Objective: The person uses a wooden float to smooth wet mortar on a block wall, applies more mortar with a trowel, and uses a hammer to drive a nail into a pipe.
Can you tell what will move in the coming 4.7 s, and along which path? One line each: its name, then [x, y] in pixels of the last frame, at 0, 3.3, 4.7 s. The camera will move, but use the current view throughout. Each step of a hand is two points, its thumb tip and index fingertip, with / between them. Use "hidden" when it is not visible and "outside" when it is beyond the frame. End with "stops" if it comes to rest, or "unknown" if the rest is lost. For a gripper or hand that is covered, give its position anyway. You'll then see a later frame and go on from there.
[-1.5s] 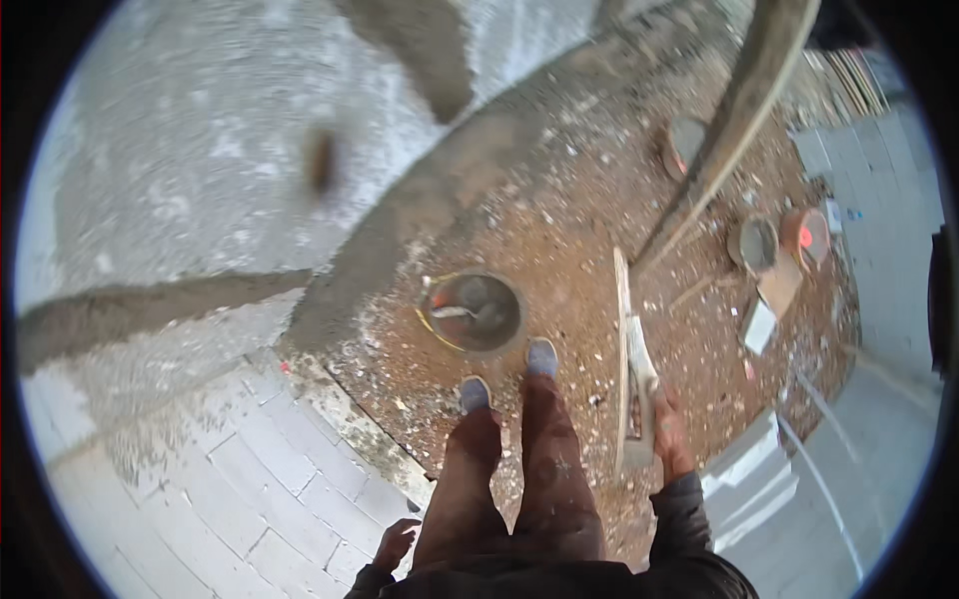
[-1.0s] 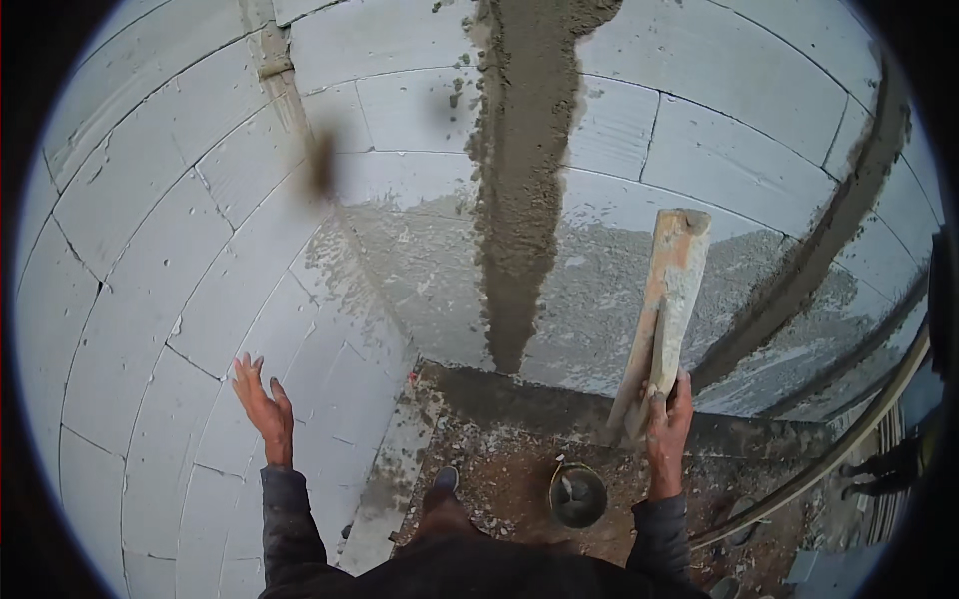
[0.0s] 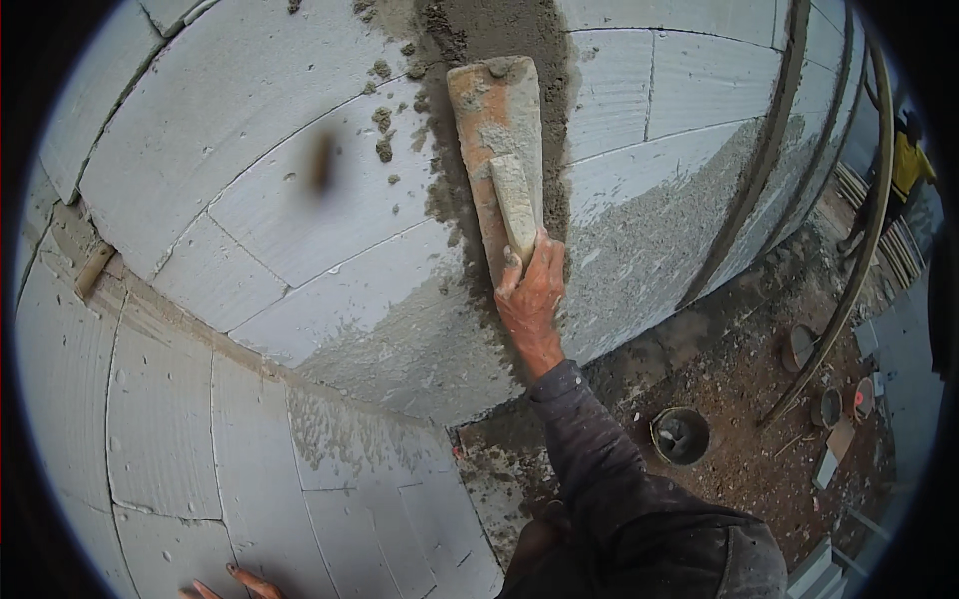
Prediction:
wooden float: [503, 177] outside hidden
right hand: [519, 252]/[542, 223] outside unknown

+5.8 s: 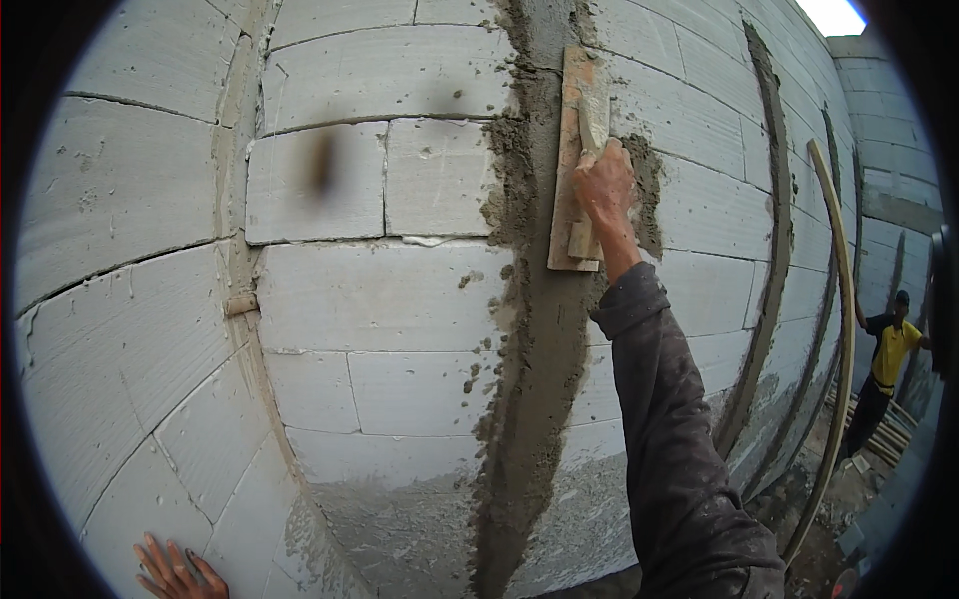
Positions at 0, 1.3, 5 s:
wooden float: [583, 153] [571, 141] [515, 517]
left hand: [198, 555]/[156, 534] [174, 558]/[162, 544] unknown
right hand: [585, 163]/[602, 156] [574, 155]/[593, 148] [512, 507]/[529, 499]

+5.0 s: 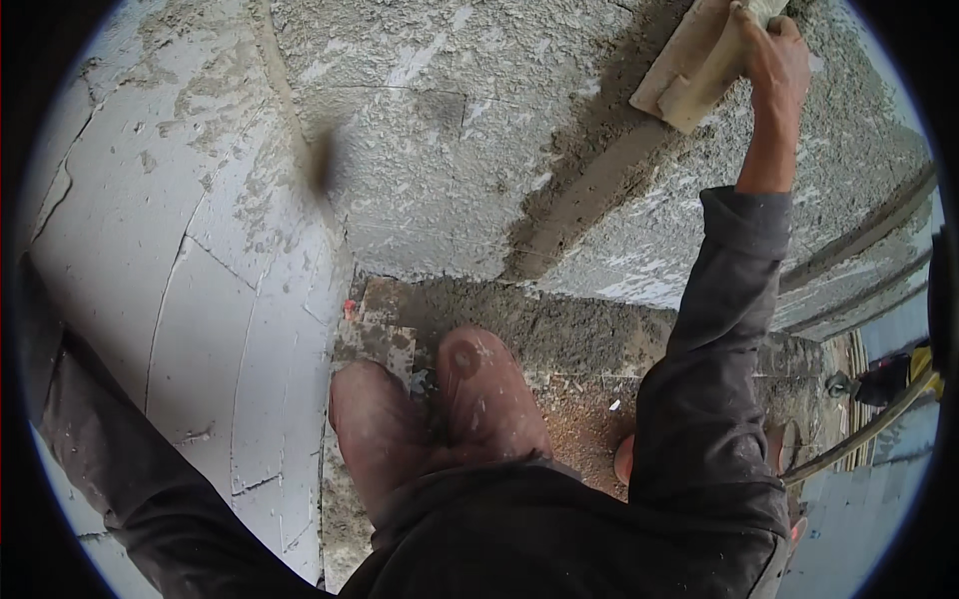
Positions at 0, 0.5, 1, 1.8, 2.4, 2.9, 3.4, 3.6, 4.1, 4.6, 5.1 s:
wooden float: [707, 52] [563, 235] outside [741, 595] outside outside outside outside [756, 585] [745, 559] [746, 563]
right hand: [728, 10]/[748, 27] [545, 260]/[563, 248] [766, 7]/[784, 14] outside outside outside outside outside [762, 598]/[759, 598] [750, 572]/[749, 573] [760, 549]/[757, 550]

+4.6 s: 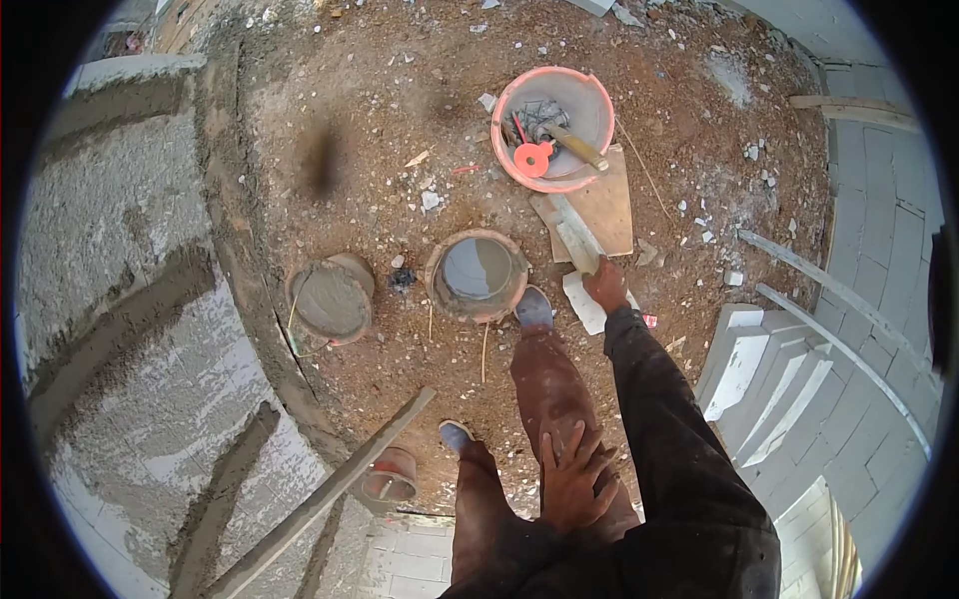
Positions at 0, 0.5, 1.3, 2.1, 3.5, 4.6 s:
pink bucket of tools: [553, 129] [565, 125] [624, 385] [433, 512] [388, 571] [424, 549]
left hand: [615, 479]/[613, 456] [628, 476]/[621, 448] [539, 522]/[531, 509] [515, 590]/[511, 584] outside outside
right hand: [589, 272]/[599, 253] [571, 172]/[575, 170] [707, 395]/[697, 386] [500, 488]/[495, 483] [429, 562]/[428, 559] [467, 539]/[467, 536]

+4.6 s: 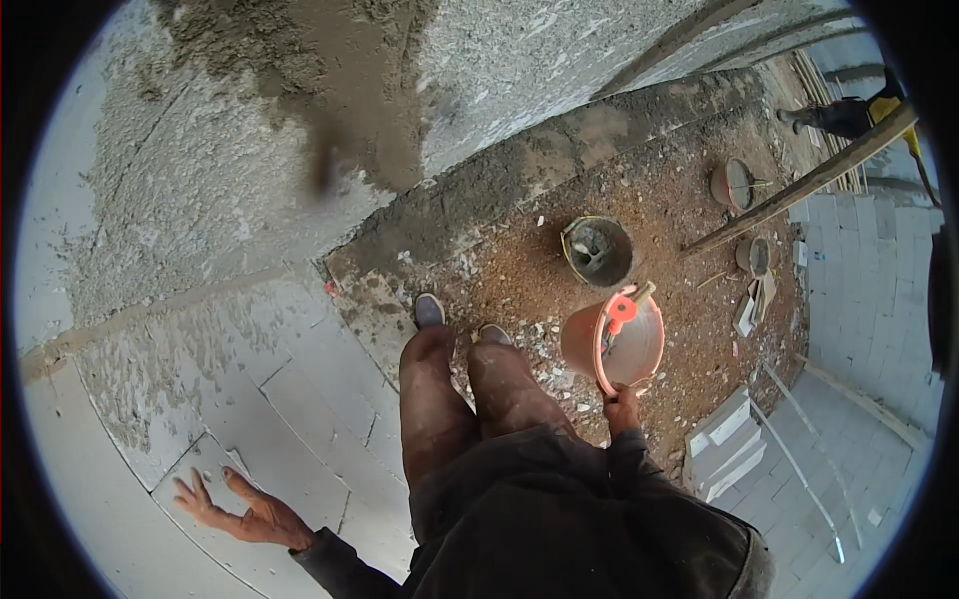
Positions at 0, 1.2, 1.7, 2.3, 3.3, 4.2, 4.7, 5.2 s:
pink bucket of tools: [617, 341] [549, 320] stops
pointed metal trowel: [587, 255] [594, 238] [549, 207] [424, 277] [490, 248] [390, 253] [508, 243] [475, 228]
left hand: [223, 472]/[197, 467] [397, 307]/[387, 285] [395, 322]/[383, 300] [395, 332]/[382, 313] [400, 320]/[389, 300] [400, 343]/[384, 326] [398, 315]/[385, 297] [398, 320]/[386, 300]
right hand: [614, 381]/[614, 378] [587, 238]/[589, 226] [548, 247]/[558, 220] [458, 277]/[449, 273] [489, 252]/[487, 250] [398, 252]/[396, 248] [512, 253]/[511, 249] [504, 226]/[498, 219]

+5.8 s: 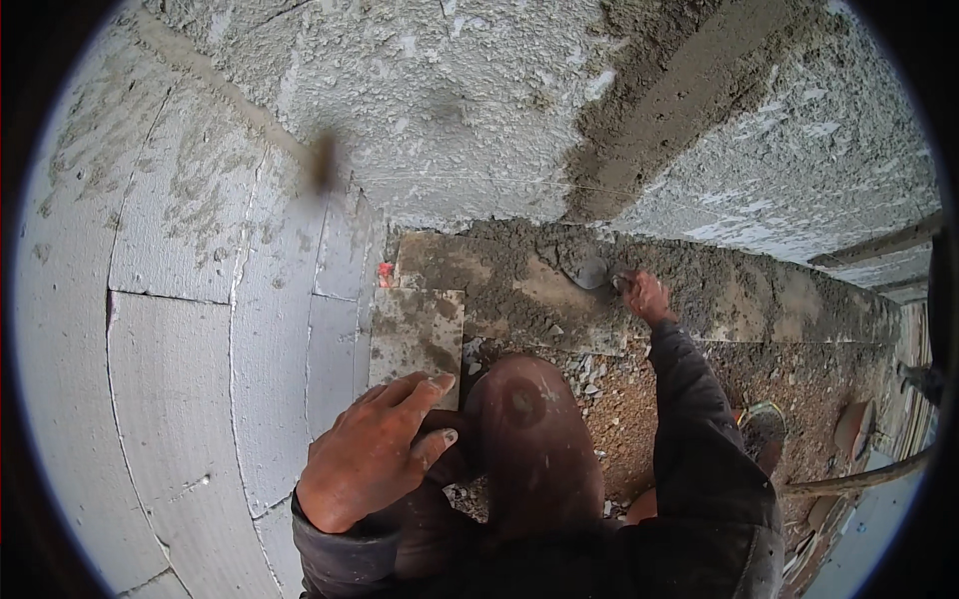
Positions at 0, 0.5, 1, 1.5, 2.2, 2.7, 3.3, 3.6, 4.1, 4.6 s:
pointed metal trowel: [593, 273] [528, 255] [678, 427] [630, 306] [598, 377] [547, 340] [513, 333] [533, 332] [561, 346] [593, 390]
left hand: [444, 439]/[445, 381] [475, 424]/[474, 367] [508, 381]/[510, 329] [473, 403]/[474, 349] [472, 406]/[475, 352] [479, 417]/[480, 361] [463, 440]/[460, 383] [457, 442]/[454, 388] [480, 422]/[483, 371] [456, 338]/[476, 297]
right hand: [623, 288]/[620, 274] [581, 291]/[581, 273] [696, 465]/[683, 468] [627, 360]/[636, 351] [603, 404]/[609, 396] [561, 353]/[565, 343] [526, 334]/[530, 324] [557, 339]/[561, 335] [592, 372]/[598, 358] [621, 439]/[627, 425]

